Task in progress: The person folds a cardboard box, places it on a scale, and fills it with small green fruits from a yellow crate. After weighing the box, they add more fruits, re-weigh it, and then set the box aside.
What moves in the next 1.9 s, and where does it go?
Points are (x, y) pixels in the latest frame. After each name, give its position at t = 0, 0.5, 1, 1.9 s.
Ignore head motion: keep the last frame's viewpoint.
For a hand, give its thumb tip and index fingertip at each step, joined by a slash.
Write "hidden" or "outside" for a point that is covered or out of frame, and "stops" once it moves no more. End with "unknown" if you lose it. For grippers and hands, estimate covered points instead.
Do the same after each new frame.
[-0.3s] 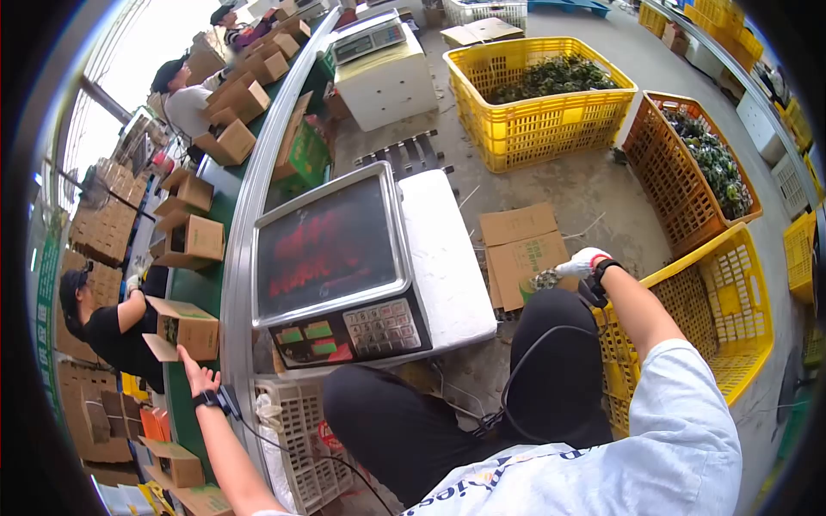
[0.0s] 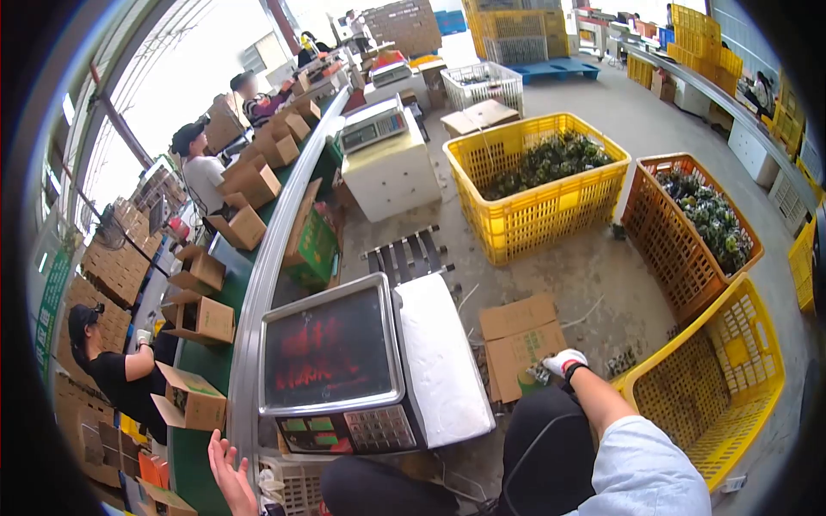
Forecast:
flat cardboard box with green print: (523, 343) (528, 320) (673, 412) (712, 390)
small dark green tied crab: (538, 374) (545, 346) (697, 480) hidden
left hand: (210, 441)/(213, 429) (457, 361)/(427, 318) (650, 342)/(616, 307) (696, 385)/(700, 339)
right hand: (540, 362)/(553, 358) (573, 318)/(579, 298) (732, 407)/(729, 396) (723, 417)/(728, 403)

